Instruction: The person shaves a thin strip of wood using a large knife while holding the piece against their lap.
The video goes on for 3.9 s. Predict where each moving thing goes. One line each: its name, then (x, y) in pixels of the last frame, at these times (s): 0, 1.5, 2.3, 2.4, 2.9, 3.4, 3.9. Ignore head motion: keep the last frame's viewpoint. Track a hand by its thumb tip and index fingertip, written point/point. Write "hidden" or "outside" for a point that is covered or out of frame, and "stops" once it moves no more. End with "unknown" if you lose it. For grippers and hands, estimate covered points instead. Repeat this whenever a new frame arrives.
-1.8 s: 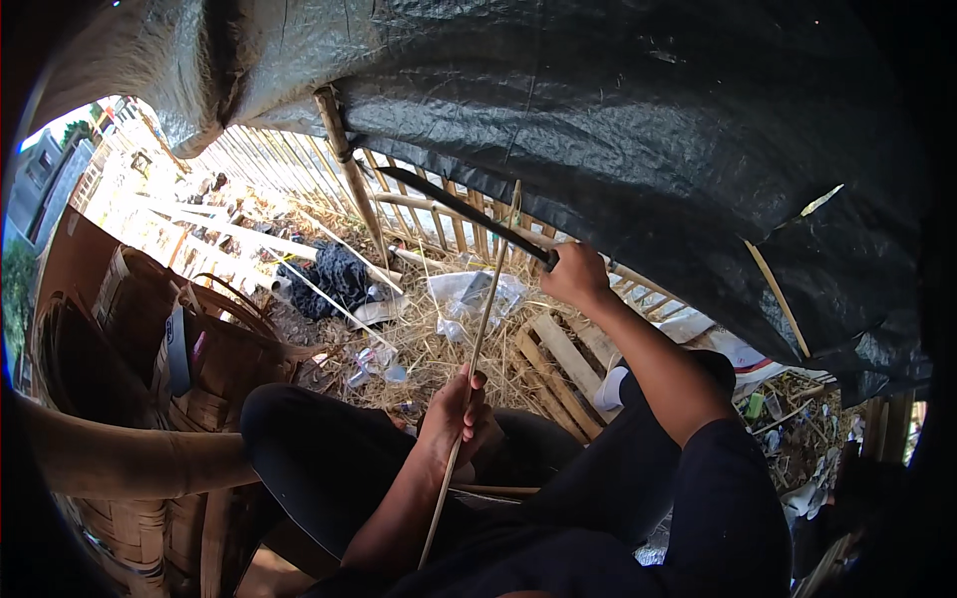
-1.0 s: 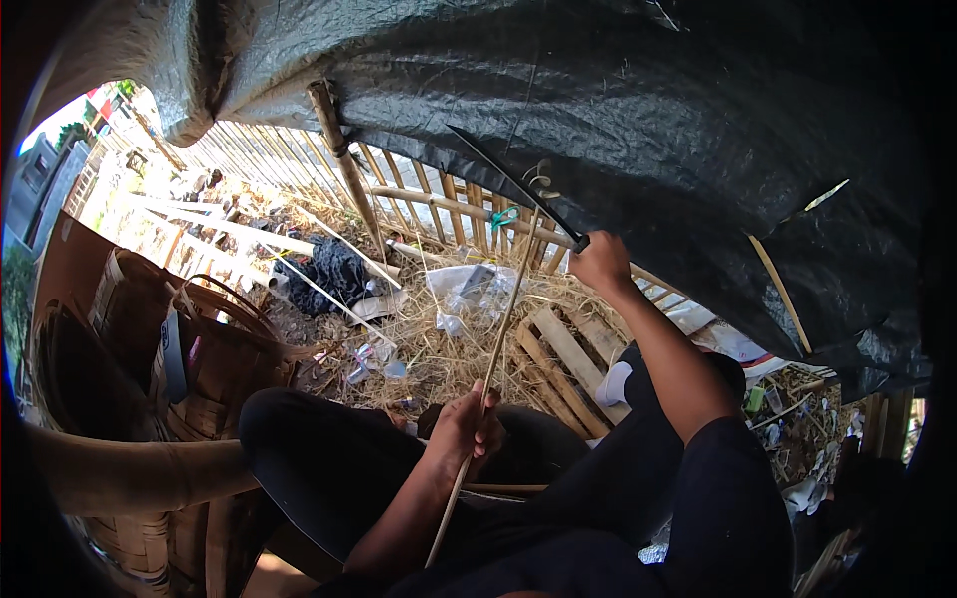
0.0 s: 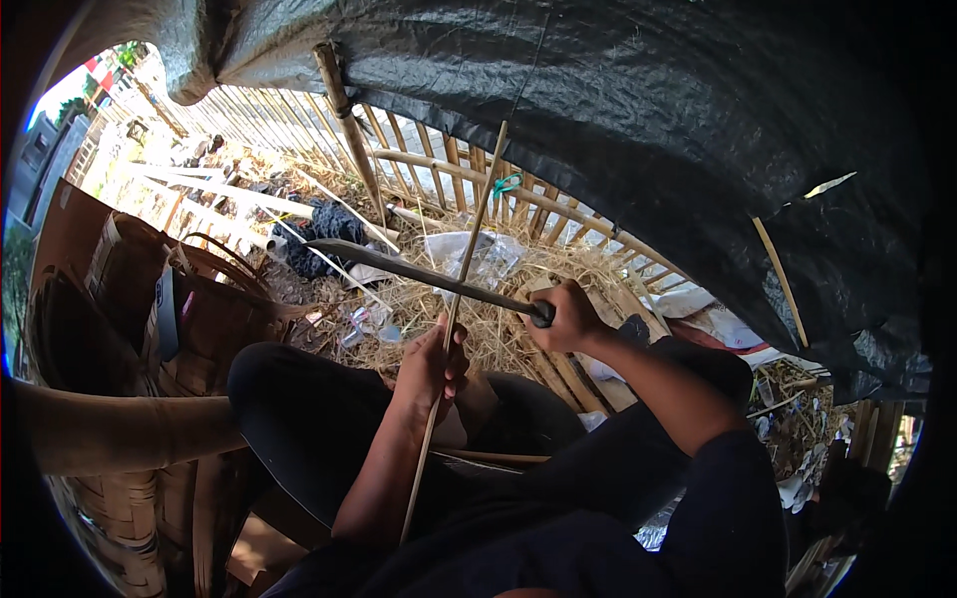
large dark knife: (434, 278) (416, 307) (450, 227) (424, 260) (443, 251) (448, 212) (451, 212)
thin pale wooden strip: (450, 330) (461, 344) (469, 343) (465, 341) (470, 345) (470, 340) (467, 349)
left hand: (436, 312)/(460, 336) (458, 334)/(469, 363) (463, 332)/(474, 361) (456, 334)/(470, 363) (462, 334)/(473, 367) (461, 329)/(473, 363) (460, 325)/(475, 355)
right hand: (534, 314)/(549, 315) (484, 307)/(528, 291) (512, 257)/(554, 259) (494, 281)/(540, 276) (511, 266)/(551, 256) (511, 248)/(549, 247) (515, 241)/(557, 248)

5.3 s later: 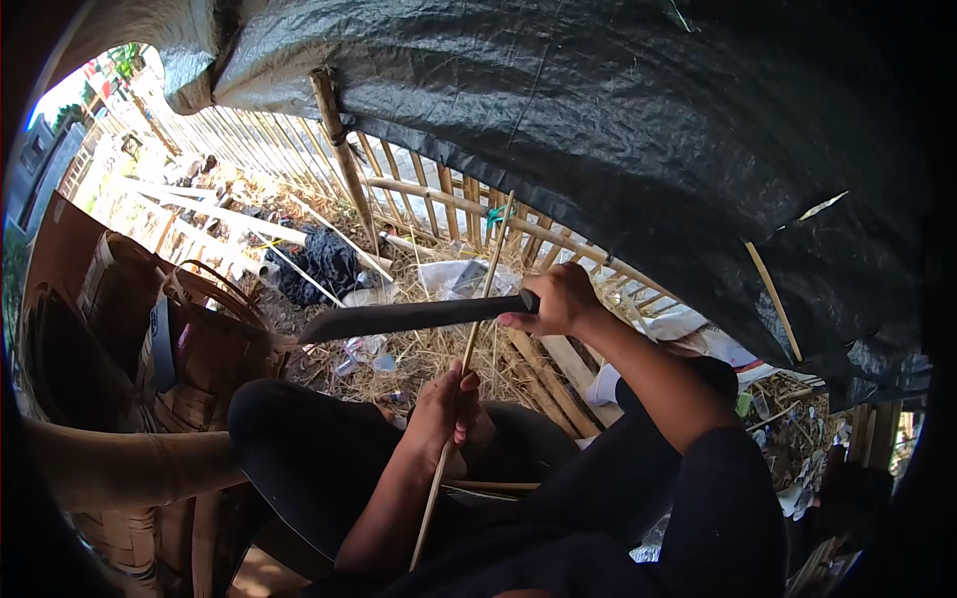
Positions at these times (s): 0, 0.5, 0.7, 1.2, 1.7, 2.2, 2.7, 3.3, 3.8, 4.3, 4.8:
large dark knife: (426, 314) (471, 239) (443, 299) (463, 257) (504, 201) (508, 200) (498, 203) (545, 228) (504, 252) (484, 277) (429, 355)
thin pale wooden strip: (462, 377) (479, 382) (475, 380) (480, 388) (484, 389) (484, 387) (487, 392) (465, 368) (436, 361) (443, 371) (475, 389)
left hand: (457, 358)/(468, 384) (478, 362)/(488, 399) (468, 364)/(485, 398) (477, 369)/(492, 406) (485, 364)/(493, 401) (478, 363)/(487, 396) (487, 369)/(495, 401) (451, 364)/(464, 396) (425, 347)/(438, 375) (433, 346)/(450, 374) (474, 362)/(488, 400)
right hand: (505, 310)/(545, 296) (531, 269)/(571, 276) (517, 310)/(558, 296) (530, 280)/(566, 273) (543, 247)/(574, 259) (544, 237)/(573, 251) (546, 247)/(568, 261) (582, 239)/(592, 259) (557, 318)/(578, 322) (549, 344)/(574, 347) (508, 358)/(550, 336)

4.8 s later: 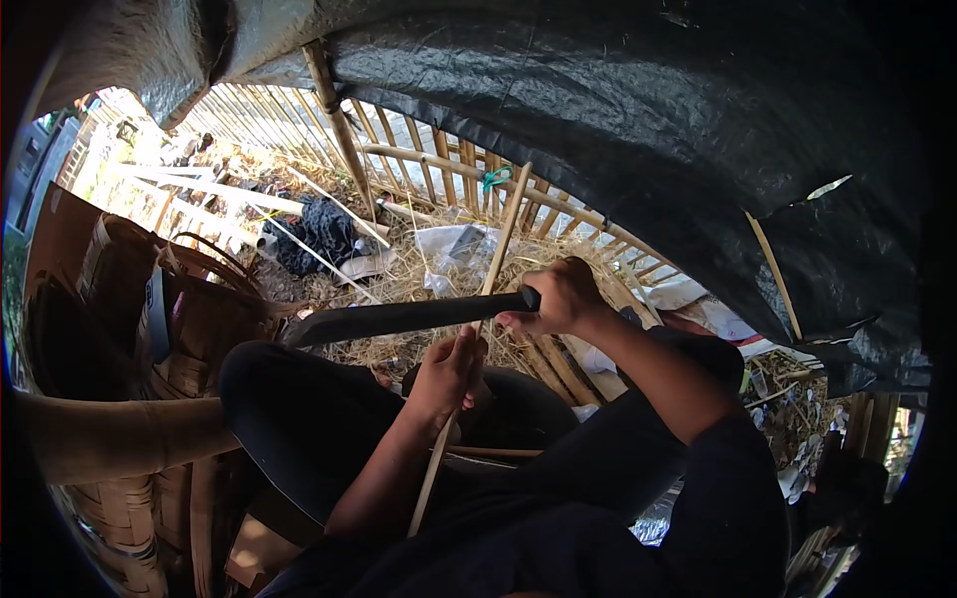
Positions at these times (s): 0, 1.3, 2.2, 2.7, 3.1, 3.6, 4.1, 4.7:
large dark knife: (423, 314) (416, 288) (396, 299) (411, 294) (414, 250) (433, 276) (429, 266) (411, 289)
thin pale wooden strip: (468, 348) (457, 333) (454, 323) (449, 330) (448, 326) (461, 346) (442, 328) (439, 324)
left hand: (466, 321)/(481, 360) (450, 317)/(463, 345) (439, 316)/(459, 347) (440, 315)/(453, 338) (442, 305)/(458, 327) (459, 307)/(472, 331) (437, 294)/(455, 321) (435, 296)/(449, 323)
right hand: (502, 318)/(547, 298) (497, 297)/(537, 286) (485, 307)/(523, 298) (495, 298)/(537, 287) (522, 312)/(526, 289) (530, 305)/(543, 295) (528, 304)/(541, 303) (517, 278)/(521, 268)

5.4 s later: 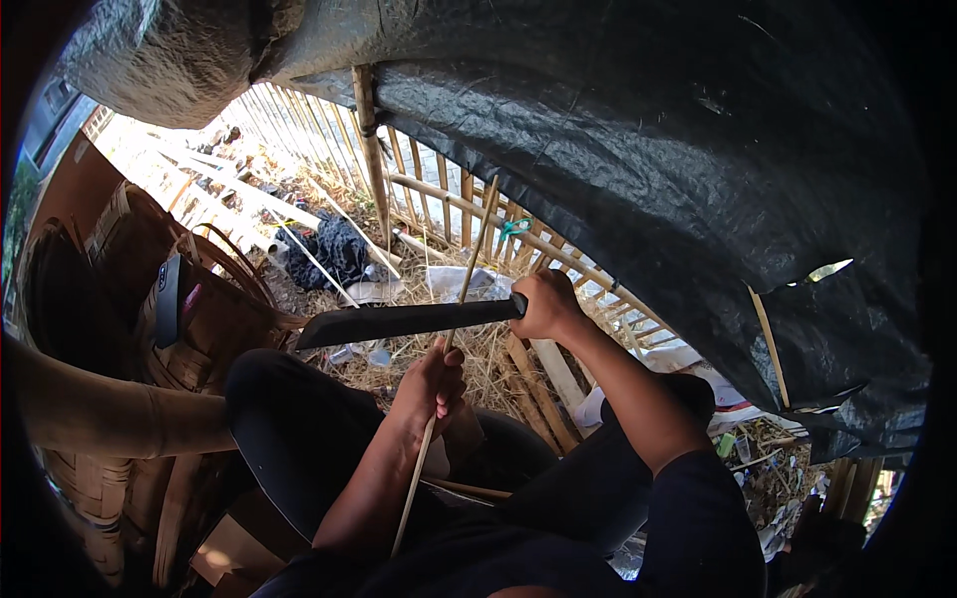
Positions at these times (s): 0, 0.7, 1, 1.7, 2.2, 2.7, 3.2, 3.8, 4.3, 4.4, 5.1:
large dark knife: (419, 318) (414, 332) (417, 335) (406, 304) (476, 239) (451, 289) (458, 268) (424, 310) (443, 311) (496, 222) (467, 300)
thin pale wooden strip: (443, 362) (461, 372) (460, 378) (455, 366) (462, 385) (466, 376) (460, 376) (467, 380) (470, 383) (466, 383) (474, 383)
left hand: (442, 335)/(450, 359) (456, 350)/(467, 376) (460, 352)/(471, 377) (451, 345)/(464, 372) (458, 355)/(470, 383) (466, 356)/(474, 384) (455, 354)/(467, 388) (461, 361)/(466, 394) (466, 366)/(470, 397) stops
right hand: (518, 316)/(523, 304) (521, 332)/(527, 322) (525, 337)/(530, 330) (502, 340)/(512, 336) (549, 287)/(557, 286) (544, 317)/(548, 311) (548, 302)/(553, 299) (530, 325)/(535, 321) (544, 312)/(547, 307) (568, 283)/(576, 283) (561, 307)/(565, 302)

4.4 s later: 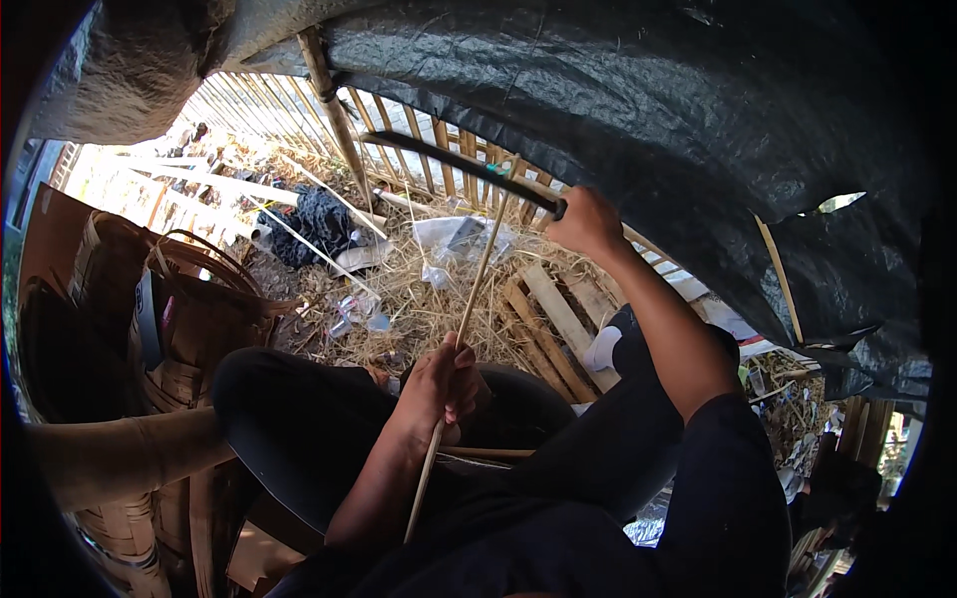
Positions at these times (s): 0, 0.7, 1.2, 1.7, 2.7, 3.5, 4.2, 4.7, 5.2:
large dark knife: (471, 167) (451, 255) (515, 246) (531, 143) (559, 83) (399, 294) (396, 332) (434, 209) (396, 288)
thin pale wooden strip: (456, 348) (465, 347) (447, 327) (448, 336) (515, 328) (464, 317) (468, 320) (466, 323) (458, 316)
left hand: (450, 328)/(461, 364) (457, 333)/(465, 367) (431, 321)/(449, 354) (440, 317)/(458, 347) (503, 353)/(512, 387) (449, 319)/(466, 347) (454, 324)/(465, 351) (453, 327)/(462, 357) (443, 327)/(457, 358)
right hand: (559, 223)/(567, 222) (554, 250)/(557, 244) (559, 261)/(569, 252) (562, 256)/(577, 264) (564, 173)/(577, 183) (510, 310)/(525, 309) (505, 299)/(515, 291) (537, 242)/(549, 238) (518, 289)/(524, 282)

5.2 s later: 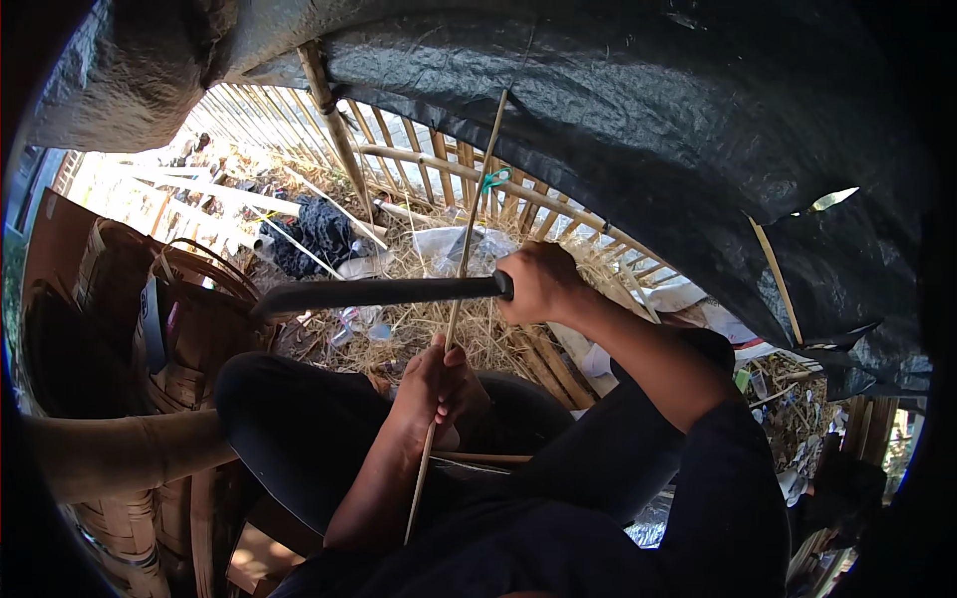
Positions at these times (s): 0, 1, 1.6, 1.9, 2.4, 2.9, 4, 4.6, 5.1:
large dark knife: (392, 292) (393, 306) (391, 306) (398, 295) (406, 245) (384, 270) (384, 264) (406, 234) (393, 269)
left hand: (438, 330)/(452, 360) (443, 321)/(456, 347) (452, 326)/(467, 353) (444, 322)/(459, 349) (440, 322)/(452, 347) (441, 326)/(453, 351) (440, 324)/(449, 353) (443, 321)/(452, 348) (451, 304)/(470, 338)
right hand: (513, 292)/(518, 285) (503, 280)/(508, 264) (499, 285)/(504, 272) (506, 275)/(510, 261) (495, 287)/(504, 279) (497, 286)/(505, 273) (497, 285)/(506, 274) (517, 254)/(523, 246) (510, 280)/(518, 271)

